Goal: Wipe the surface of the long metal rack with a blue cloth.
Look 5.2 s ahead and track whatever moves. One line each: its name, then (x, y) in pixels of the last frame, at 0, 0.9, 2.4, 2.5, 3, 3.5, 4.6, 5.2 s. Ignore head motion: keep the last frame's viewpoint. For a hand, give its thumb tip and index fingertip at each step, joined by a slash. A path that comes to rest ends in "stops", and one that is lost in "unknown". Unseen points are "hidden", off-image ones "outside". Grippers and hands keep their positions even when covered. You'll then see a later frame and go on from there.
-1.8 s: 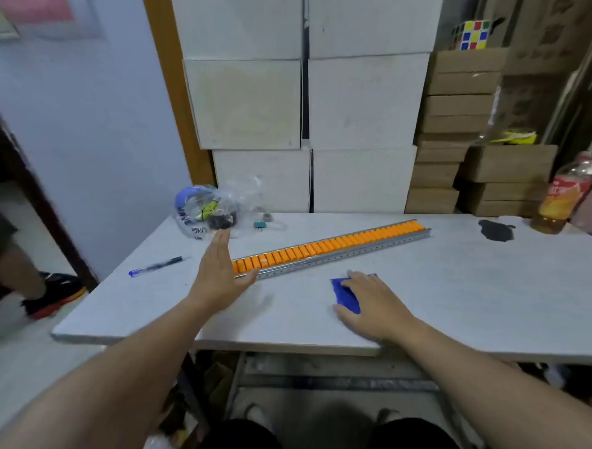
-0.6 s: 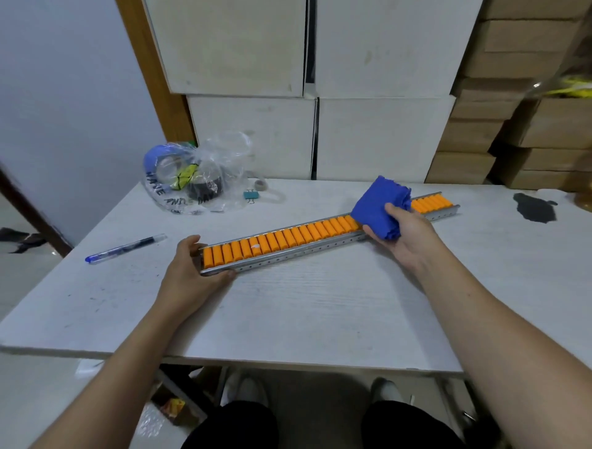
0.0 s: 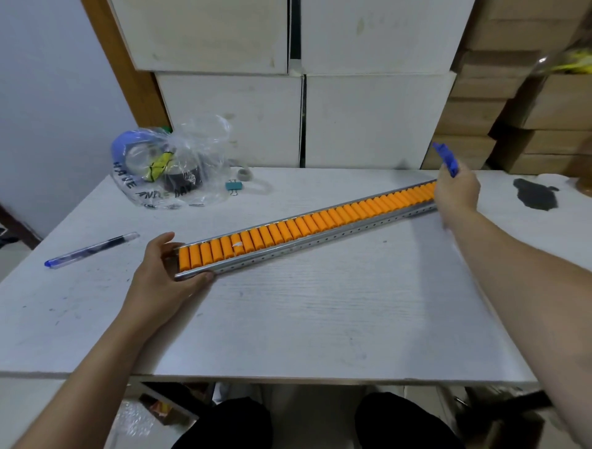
blue cloth: (447, 158) (432, 186) (339, 203) (316, 208) (194, 244) (163, 247) (289, 221) (434, 171)
long metal rack with orange rollers: (328, 225) (316, 227) (318, 230) (319, 228) (313, 231) (310, 233) (325, 227) (317, 228)
left hand: (212, 275)/(177, 232) (208, 276)/(176, 233) (202, 276)/(172, 233) (202, 276)/(172, 234) (195, 268)/(166, 237) (176, 283)/(99, 246) (223, 272)/(179, 239) (213, 270)/(191, 259)
right hand: (447, 167)/(438, 170) (426, 191)/(435, 186) (336, 211)/(339, 212) (313, 215)/(314, 217) (184, 260)/(193, 250) (173, 241)/(165, 258) (302, 219)/(293, 218) (429, 178)/(430, 182)

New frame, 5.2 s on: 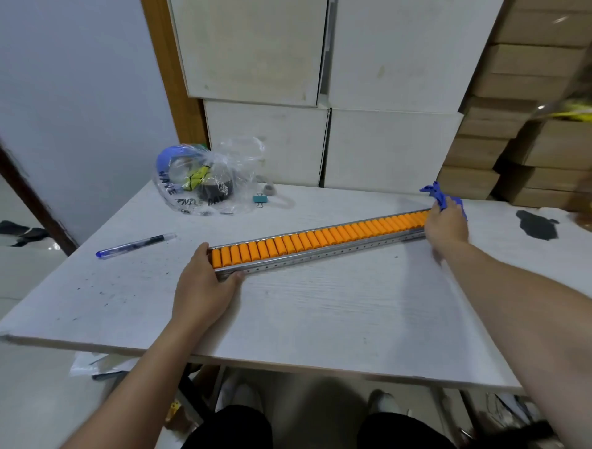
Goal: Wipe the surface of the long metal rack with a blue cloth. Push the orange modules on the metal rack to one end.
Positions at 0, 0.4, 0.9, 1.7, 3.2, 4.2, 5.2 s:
blue cloth: (442, 197) (443, 208) (354, 224) (263, 240) (277, 318) (277, 318) (270, 306)
left hand: (243, 270)/(224, 258) (239, 271)/(212, 244) (239, 271)/(207, 242) (237, 271)/(173, 229) (233, 268)/(187, 232) (232, 272)/(196, 238) (233, 273)/(201, 239)
right hand: (438, 203)/(439, 207) (432, 210)/(433, 220) (345, 233)/(347, 240) (272, 244)/(264, 258) (226, 263)/(229, 259) (426, 214)/(427, 221) (284, 317)/(272, 302)

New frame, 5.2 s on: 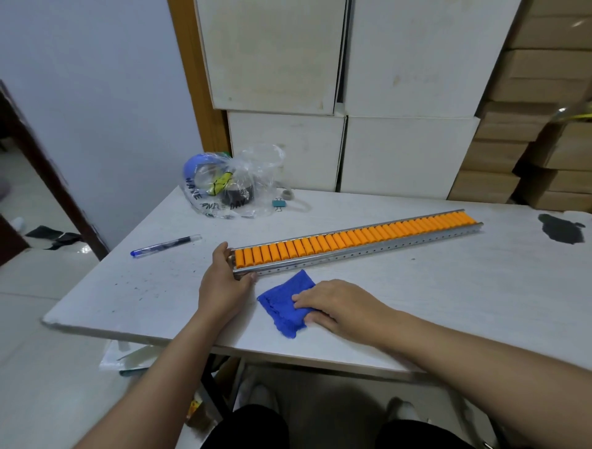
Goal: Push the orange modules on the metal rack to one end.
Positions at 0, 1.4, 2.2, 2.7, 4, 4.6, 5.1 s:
blue cloth: (290, 304) (360, 227) (410, 193) (233, 248) (465, 202) (308, 313) (310, 324)
left hand: (255, 272)/(226, 240) (254, 271)/(227, 256) (252, 273)/(228, 254) (244, 270)/(227, 249) (253, 275)/(225, 241) (256, 274)/(221, 236) (255, 269)/(217, 236)
right hand: (304, 314)/(292, 300) (364, 236)/(368, 237) (415, 202)/(413, 210) (240, 263)/(243, 262) (480, 207)/(481, 217) (322, 314)/(316, 310) (238, 266)/(233, 259)

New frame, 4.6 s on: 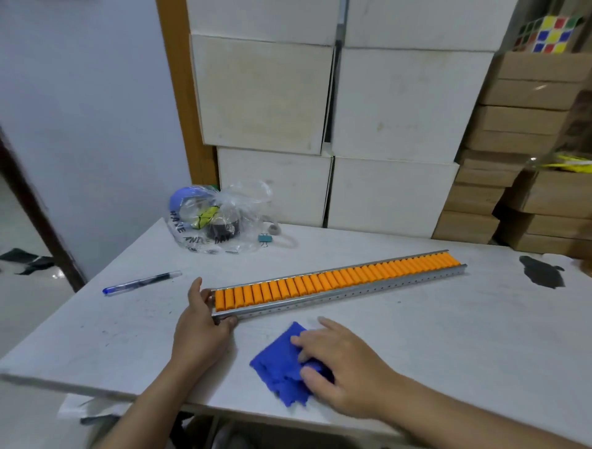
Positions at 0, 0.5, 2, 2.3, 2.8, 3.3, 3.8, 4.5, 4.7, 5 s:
blue cloth: (289, 365) (295, 376) stops
long metal rack with orange rollers: (339, 281) (338, 283) (339, 282) (338, 282) (325, 281) (325, 281) (323, 283) (332, 283) (329, 285) (333, 283)
left hand: (236, 317)/(201, 275) (236, 311)/(197, 275) (235, 318)/(207, 279) (237, 322)/(197, 268) (232, 319)/(197, 265) (232, 320)/(197, 265) (231, 321)/(197, 266) (228, 324)/(204, 279) (226, 322)/(202, 273) (302, 308)/(286, 275)
right hand: (302, 368)/(297, 361) (216, 309)/(213, 300) (377, 255)/(385, 245) (239, 305)/(242, 279) (221, 315)/(228, 285) (285, 291)/(302, 266) (210, 323)/(215, 292) (294, 301)/(294, 274) (310, 290)/(308, 267) (296, 301)/(288, 275)

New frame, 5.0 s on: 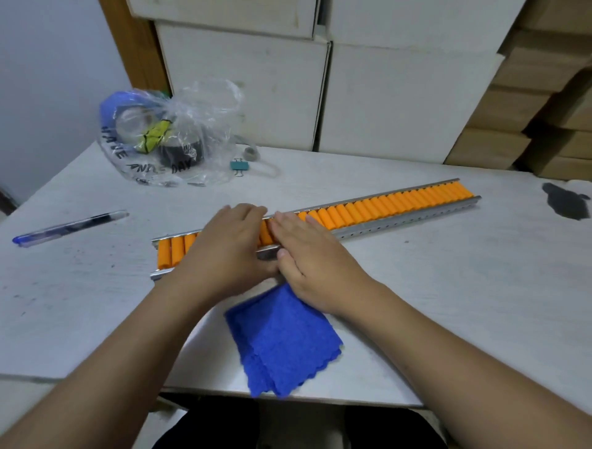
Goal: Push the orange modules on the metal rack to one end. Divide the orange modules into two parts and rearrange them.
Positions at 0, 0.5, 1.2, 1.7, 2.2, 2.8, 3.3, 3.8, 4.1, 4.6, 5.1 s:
blue cloth: (283, 339) (283, 339) (283, 339) (283, 339) (283, 339) (283, 339) (283, 339) (283, 339) (283, 339) (268, 336) (266, 322)
long metal rack with orange rollers: (328, 223) (323, 225) (325, 224) (325, 224) (291, 237) (289, 236) (289, 237) (288, 236) (287, 238) (308, 234) (313, 236)
left hand: (288, 257)/(266, 214) (287, 247)/(278, 206) (282, 247)/(278, 212) (285, 250)/(276, 205) (244, 262)/(241, 218) (315, 245)/(306, 213) (314, 248)/(304, 205) (315, 247)/(304, 204) (285, 255)/(273, 206) (297, 250)/(287, 203) (213, 269)/(179, 207)
right hand: (279, 248)/(269, 213) (353, 226)/(346, 201) (269, 262)/(270, 230) (380, 219)/(392, 196) (388, 227)/(389, 201) (412, 225)/(410, 207) (334, 246)/(336, 211) (449, 210)/(459, 212) (342, 283)/(335, 248) (266, 398)/(257, 323) (267, 358)/(257, 309)

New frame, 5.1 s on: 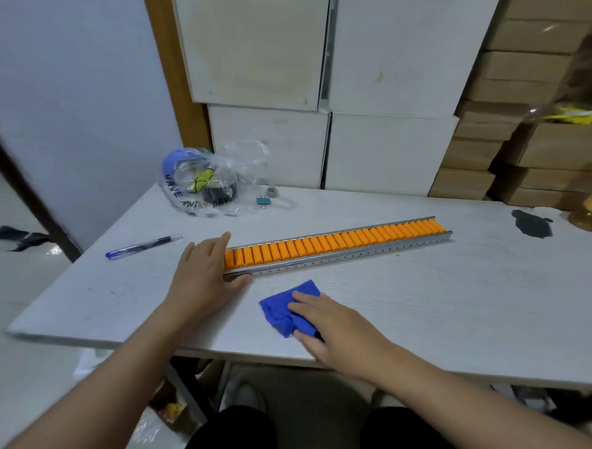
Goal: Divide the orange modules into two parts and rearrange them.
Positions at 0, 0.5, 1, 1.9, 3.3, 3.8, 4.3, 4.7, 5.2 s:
blue cloth: (291, 309) (215, 220) (197, 256) (441, 210) (269, 333) stops
long metal rack with orange rollers: (324, 248) (316, 249) (317, 248) (320, 248) (311, 249) stops
left hand: (251, 273)/(227, 228) (219, 282)/(180, 238) (211, 279)/(160, 234) (217, 283)/(177, 236) (206, 278)/(173, 237) (212, 279)/(174, 238) (211, 280)/(176, 239) (211, 280)/(177, 238) (211, 282)/(180, 241)
right hand: (293, 330)/(285, 299) (224, 228)/(216, 239) (204, 270)/(207, 259) (440, 219)/(439, 230) (167, 280)/(182, 258) (210, 273)/(213, 247) (312, 254)/(312, 231) (387, 238)/(394, 224) (413, 222)/(434, 216)

